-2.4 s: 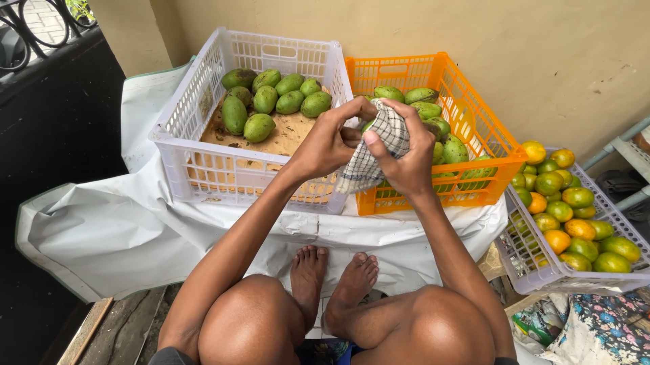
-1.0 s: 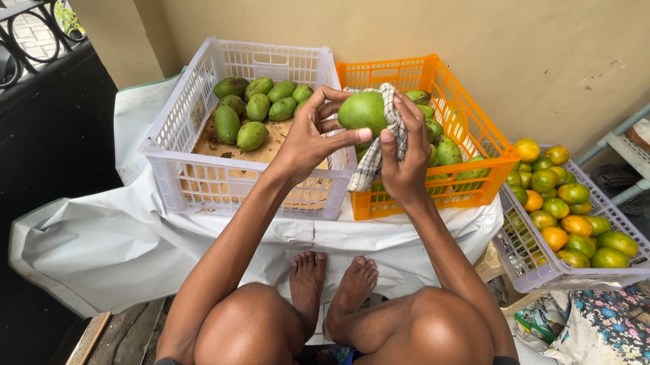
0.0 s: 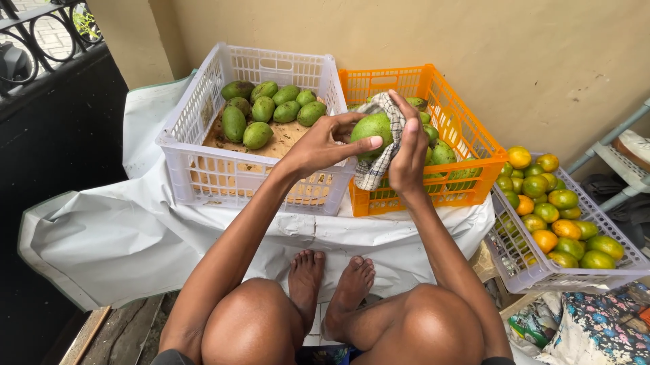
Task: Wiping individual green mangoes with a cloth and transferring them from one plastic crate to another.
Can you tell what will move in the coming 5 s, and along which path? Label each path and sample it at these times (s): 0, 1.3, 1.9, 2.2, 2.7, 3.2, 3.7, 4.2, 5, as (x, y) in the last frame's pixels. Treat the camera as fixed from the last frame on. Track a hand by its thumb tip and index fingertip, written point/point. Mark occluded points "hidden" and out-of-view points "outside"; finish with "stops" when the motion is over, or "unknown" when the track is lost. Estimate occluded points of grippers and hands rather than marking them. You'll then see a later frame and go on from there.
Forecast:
checkered cloth: (384, 142) (393, 145) (399, 123) (368, 103) (386, 102) (369, 126) (400, 124) (403, 125) (381, 138)
green mango: (372, 134) (371, 129) (357, 91) (352, 87) (376, 127) (334, 81) (375, 118) (384, 120) (367, 136)
left hand: (380, 146)/(374, 123) (379, 146)/(380, 106) (361, 104)/(345, 84) (361, 109)/(341, 83) (380, 152)/(368, 114) (345, 97)/(319, 74) (375, 135)/(368, 96) (381, 139)/(377, 98) (370, 152)/(376, 113)
right hand: (413, 125)/(398, 92) (419, 103)/(403, 129) (412, 108)/(415, 104) (377, 132)/(366, 97) (420, 114)/(433, 78) (384, 125)/(380, 114) (416, 107)/(449, 84) (417, 112)/(400, 85) (384, 114)/(379, 114)

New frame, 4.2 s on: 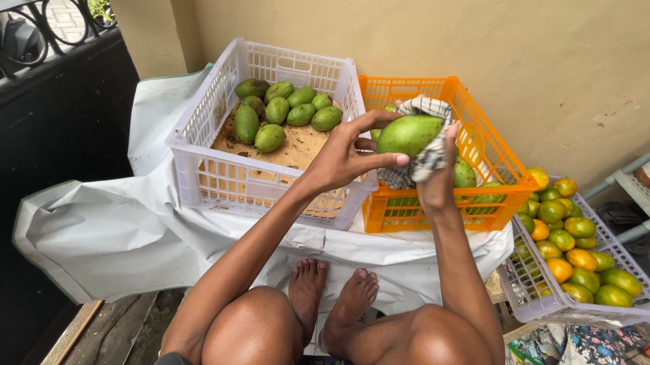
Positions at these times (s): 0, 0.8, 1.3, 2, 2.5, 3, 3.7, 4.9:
checkered cloth: (429, 142) (402, 153) (412, 133) (390, 124) (405, 150) (397, 141) (387, 134) (404, 134)
green mango: (409, 136) (388, 150) (397, 119) (381, 125) (393, 136) (385, 140) (374, 145) (379, 124)
left hand: (406, 158)/(404, 112) (390, 168)/(401, 127) (401, 142)/(391, 101) (392, 153)/(381, 108) (397, 164)/(388, 120) (391, 166)/(387, 116) (391, 168)/(381, 124) (391, 142)/(364, 119)
right hand: (447, 130)/(429, 99) (409, 129)/(402, 126) (423, 139)/(437, 99) (399, 147)/(403, 98) (425, 127)/(395, 139) (411, 144)/(400, 104) (389, 155)/(380, 117) (412, 140)/(418, 115)

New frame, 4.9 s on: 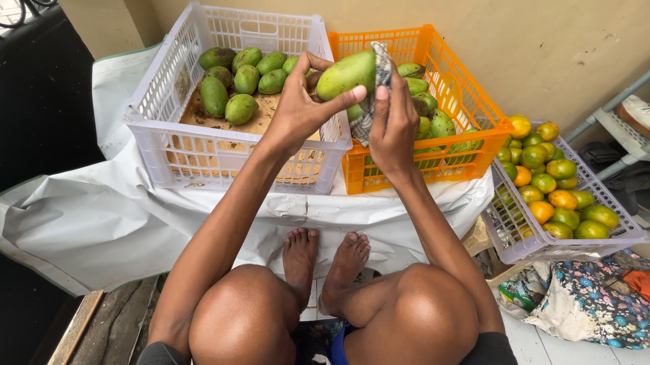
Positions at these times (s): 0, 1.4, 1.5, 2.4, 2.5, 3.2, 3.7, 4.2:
checkered cloth: (376, 86) (390, 89) (381, 82) (369, 82) (364, 81) (372, 102) (378, 97) (383, 107)
green mango: (347, 77) (379, 101) (371, 93) (358, 84) (352, 91) (364, 96) (358, 86) (362, 95)
left hand: (360, 94)/(331, 73) (384, 129)/(374, 87) (369, 119)/(366, 79) (365, 112)/(359, 53) (362, 116)/(356, 57) (369, 126)/(363, 77) (369, 115)/(360, 54) (373, 124)/(364, 67)
right hand: (383, 91)/(388, 64) (418, 80)/(410, 66) (397, 86)/(388, 64) (384, 97)/(384, 49) (373, 103)/(366, 55) (389, 77)/(373, 90) (402, 80)/(386, 60) (407, 82)/(387, 109)

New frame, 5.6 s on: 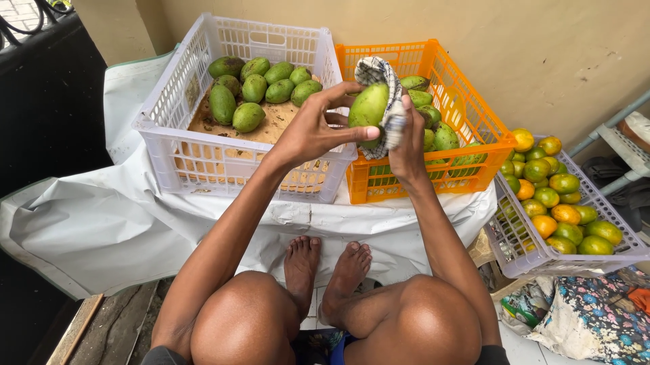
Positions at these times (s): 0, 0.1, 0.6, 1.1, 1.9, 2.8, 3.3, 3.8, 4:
checkered cloth: (386, 96) (385, 94) (371, 91) (383, 131) (389, 138) (484, 104) (487, 106) (482, 103) (479, 102)
green mango: (369, 111) (370, 110) (361, 97) (376, 97) (386, 98) (410, 58) (381, 80) stops
left hand: (374, 131)/(369, 87) (375, 132)/(372, 89) (373, 121)/(367, 76) (374, 121)/(369, 70) (377, 122)/(371, 71) (405, 81)/(411, 45) (400, 101)/(407, 96) (399, 47)/(407, 21) outside
right hand: (394, 116)/(389, 92) (404, 96)/(374, 90) (384, 106)/(384, 59) (411, 106)/(406, 95) (420, 98)/(412, 84) (507, 105)/(541, 104) (506, 107)/(541, 110) (505, 103)/(532, 105) (501, 100)/(524, 94)

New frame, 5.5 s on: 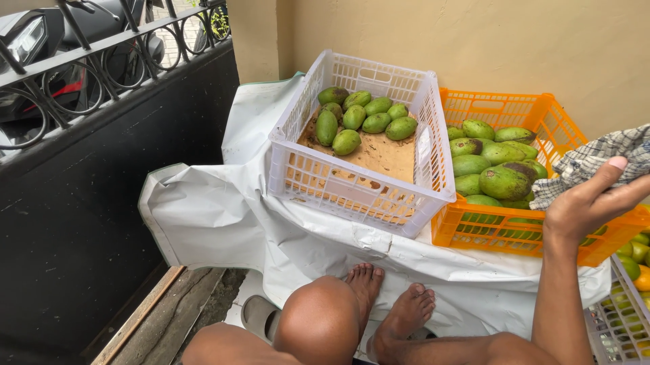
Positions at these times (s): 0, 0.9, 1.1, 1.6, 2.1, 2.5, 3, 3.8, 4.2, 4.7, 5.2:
checkered cloth: (594, 162) (589, 158) (589, 156) (583, 150) (573, 147) (562, 147) (532, 140) (475, 123) (536, 156) (515, 165) (581, 172)
green mango: (345, 142) (345, 142) (349, 144) (361, 127) (423, 50) (412, 68) (411, 84) (422, 115) (454, 116) (465, 133) (469, 132)
left hand: outside (361, 158)/(348, 129) (352, 161)/(348, 135) (367, 138)/(363, 115) (415, 54)/(413, 48) (433, 58)/(420, 71) (416, 64)/(413, 96) (434, 95)/(417, 115) (464, 107)/(457, 122) (483, 139)/(460, 121) (488, 138)/(463, 116)
right hand: (624, 164)/outside (611, 156)/(624, 149) (604, 155)/(612, 149) (596, 155)/(602, 144) (584, 150)/(591, 145) (569, 151)/(578, 143) (541, 146)/(545, 131) (487, 129)/(489, 116) (559, 138)/(567, 145) (544, 152)/(550, 135) (628, 149)/(630, 133)

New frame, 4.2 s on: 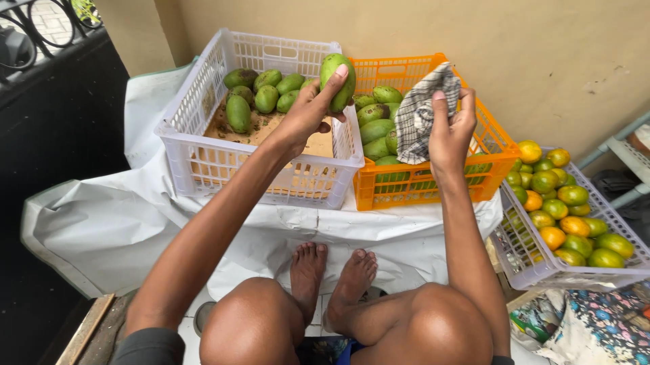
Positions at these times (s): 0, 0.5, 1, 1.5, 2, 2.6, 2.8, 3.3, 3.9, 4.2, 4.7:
checkered cloth: (422, 112) (411, 123) (456, 121) (401, 141) (385, 147) (382, 159) (381, 158) (375, 152) (379, 145) stops
green mango: (337, 82) (353, 98) (354, 97) (365, 107) (366, 114) (368, 104) (369, 98) (368, 99) (372, 113) (370, 115) (368, 100)
left hand: (342, 71)/(346, 88) (368, 101)/(352, 87) (369, 100)/(351, 81) (377, 123)/(365, 95) (382, 135)/(372, 96) (376, 122)/(355, 83) (373, 113)/(359, 79) (375, 115)/(362, 71) (372, 137)/(381, 89) (377, 138)/(376, 92) (375, 111)/(370, 95)
right hand: (437, 91)/(446, 97) (431, 107)/(434, 90) (486, 94)/(487, 78) (437, 103)/(433, 79) (395, 123)/(407, 90) (394, 126)/(403, 94) (391, 125)/(401, 99) (389, 114)/(393, 74) (390, 119)/(397, 83) (403, 109)/(392, 90) (392, 118)/(394, 81)

